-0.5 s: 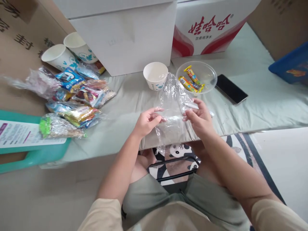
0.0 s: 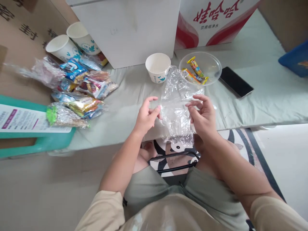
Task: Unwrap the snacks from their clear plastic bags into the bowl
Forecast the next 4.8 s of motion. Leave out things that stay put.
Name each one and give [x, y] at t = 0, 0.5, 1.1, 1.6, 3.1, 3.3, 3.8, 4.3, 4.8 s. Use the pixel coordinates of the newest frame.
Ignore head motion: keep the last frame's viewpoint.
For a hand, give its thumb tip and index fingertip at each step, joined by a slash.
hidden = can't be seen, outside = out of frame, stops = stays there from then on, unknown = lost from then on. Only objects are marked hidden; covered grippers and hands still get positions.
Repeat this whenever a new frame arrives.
clear plastic wrap: [177, 106] [174, 100] [172, 110] [170, 112] [171, 125] [170, 118] [170, 108] stops
left hand: [161, 105]/[159, 101] [161, 103]/[147, 90] [161, 102]/[162, 103] [164, 103]/[153, 89] [158, 116]/[160, 118] [158, 105]/[157, 103] [157, 101]/[157, 99] [162, 109]/[161, 106] [156, 108]/[153, 101]
right hand: [187, 106]/[191, 98] [182, 107]/[181, 100] [181, 117]/[180, 103] [177, 121]/[172, 110] [187, 109]/[186, 109] [179, 107]/[178, 102] [176, 103]/[181, 103] [181, 105]/[178, 103] [177, 108]/[180, 102]

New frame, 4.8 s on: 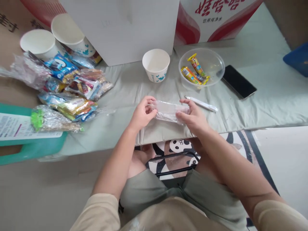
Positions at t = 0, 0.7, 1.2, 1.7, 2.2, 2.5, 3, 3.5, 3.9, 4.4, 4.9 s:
clear plastic wrap: [168, 111] [174, 110] [147, 84] hidden hidden hidden hidden hidden hidden hidden hidden
clear plastic wrap: [78, 108] [78, 108] [78, 108] [78, 108] [78, 108] [81, 110] [76, 105] [153, 107] [162, 107] [159, 98] [158, 99]
bunch of yellow and blue snack packets: [78, 108] [78, 108] [78, 108] [78, 108] [78, 108] [81, 110] [76, 105] [152, 107] [162, 107] [159, 98] [158, 99]
white utility knife: [202, 104] [202, 104] [202, 104] [202, 104] [202, 104] [202, 104] [202, 104] [202, 104] [196, 103] [183, 103] [169, 110]
left hand: [154, 111]/[151, 104] [174, 110]/[172, 106] [147, 88]/[140, 88] [159, 77]/[162, 77] [98, 69]/[100, 67] [86, 116]/[75, 104] [78, 115]/[73, 104] [144, 105]/[150, 102] [164, 108]/[156, 96] [162, 105]/[148, 88] [160, 107]/[147, 90]
right hand: [177, 112]/[180, 106] [175, 113]/[178, 110] [183, 103]/[183, 107] [185, 103]/[185, 108] [179, 109]/[180, 112] [171, 114]/[174, 116] [171, 115]/[174, 117] [178, 108]/[175, 106] [189, 103]/[191, 96] [184, 106]/[179, 112] [168, 115]/[168, 121]

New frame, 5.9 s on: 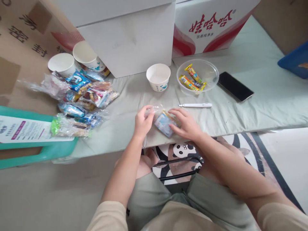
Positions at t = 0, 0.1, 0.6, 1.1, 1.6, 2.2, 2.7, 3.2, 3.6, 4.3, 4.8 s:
clear plastic wrap: [162, 120] [160, 116] [165, 109] [161, 108] [159, 123] [155, 118] [151, 118] [156, 117] [158, 120] [169, 123] [171, 119]
bunch of yellow and blue snack packets: [165, 124] [170, 125] [164, 109] [163, 107] [165, 111] [162, 112] [173, 106] [197, 74] stops
left hand: [155, 110]/[155, 108] [153, 109]/[153, 110] [135, 108]/[135, 109] [144, 110]/[145, 110] [148, 128]/[148, 130] [145, 117]/[151, 114] [134, 114]/[137, 111] [134, 112]/[137, 109] [136, 117]/[137, 118] [145, 117]/[143, 120] [147, 114]/[143, 107]
right hand: [171, 123]/[167, 114] [171, 124]/[165, 114] [195, 107]/[190, 109] [176, 106]/[173, 106] [180, 119]/[176, 118] [166, 119]/[160, 104] [177, 110]/[175, 101] [216, 60]/[221, 46] [176, 120]/[178, 101] [194, 107]/[192, 104] [190, 115]/[197, 99]

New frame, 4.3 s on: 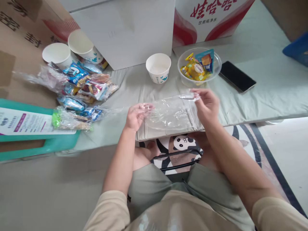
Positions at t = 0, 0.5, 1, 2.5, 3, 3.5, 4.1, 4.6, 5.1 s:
clear plastic wrap: [169, 114] [171, 110] [171, 108] [163, 103] [162, 107] [170, 112] [171, 115] [161, 118] [165, 109]
left hand: [146, 109]/[143, 113] [147, 106]/[143, 99] [141, 97]/[140, 99] [149, 117]/[150, 111] [142, 113]/[140, 114] [147, 105]/[145, 108] [144, 116]/[142, 104] [149, 116]/[150, 101] [146, 103]/[156, 102]
right hand: [195, 98]/[193, 95] [190, 106]/[197, 90] [197, 97]/[196, 99] [183, 124]/[179, 122] [191, 120]/[189, 120] [197, 103]/[196, 106] [197, 109]/[201, 97] [171, 114]/[165, 98] [165, 105]/[169, 106]

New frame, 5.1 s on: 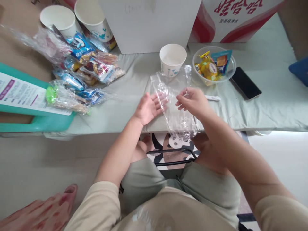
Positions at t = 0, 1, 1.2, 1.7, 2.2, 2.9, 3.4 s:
clear plastic wrap: [174, 103] [175, 111] [175, 114] [173, 113] [176, 102] [177, 107] [170, 97]
left hand: [158, 92]/[165, 95] [171, 102]/[170, 96] [167, 99]/[167, 100] [166, 100]/[163, 91] [166, 101]/[169, 101] [162, 96]/[163, 101] [162, 96]/[159, 91]
right hand: [175, 99]/[178, 101] [185, 100]/[182, 105] [183, 108]/[181, 112] [190, 105]/[187, 95] [180, 104]/[182, 100] [188, 107]/[186, 105] [176, 107]/[179, 106]

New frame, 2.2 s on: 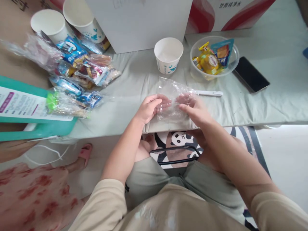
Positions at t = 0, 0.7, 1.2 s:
clear plastic wrap: [173, 101] [175, 106] [167, 97]
left hand: [163, 101]/[167, 100] [159, 96]/[160, 101] [159, 96]/[155, 92]
right hand: [177, 104]/[180, 99] [186, 106]/[184, 104] [174, 107]/[178, 105]

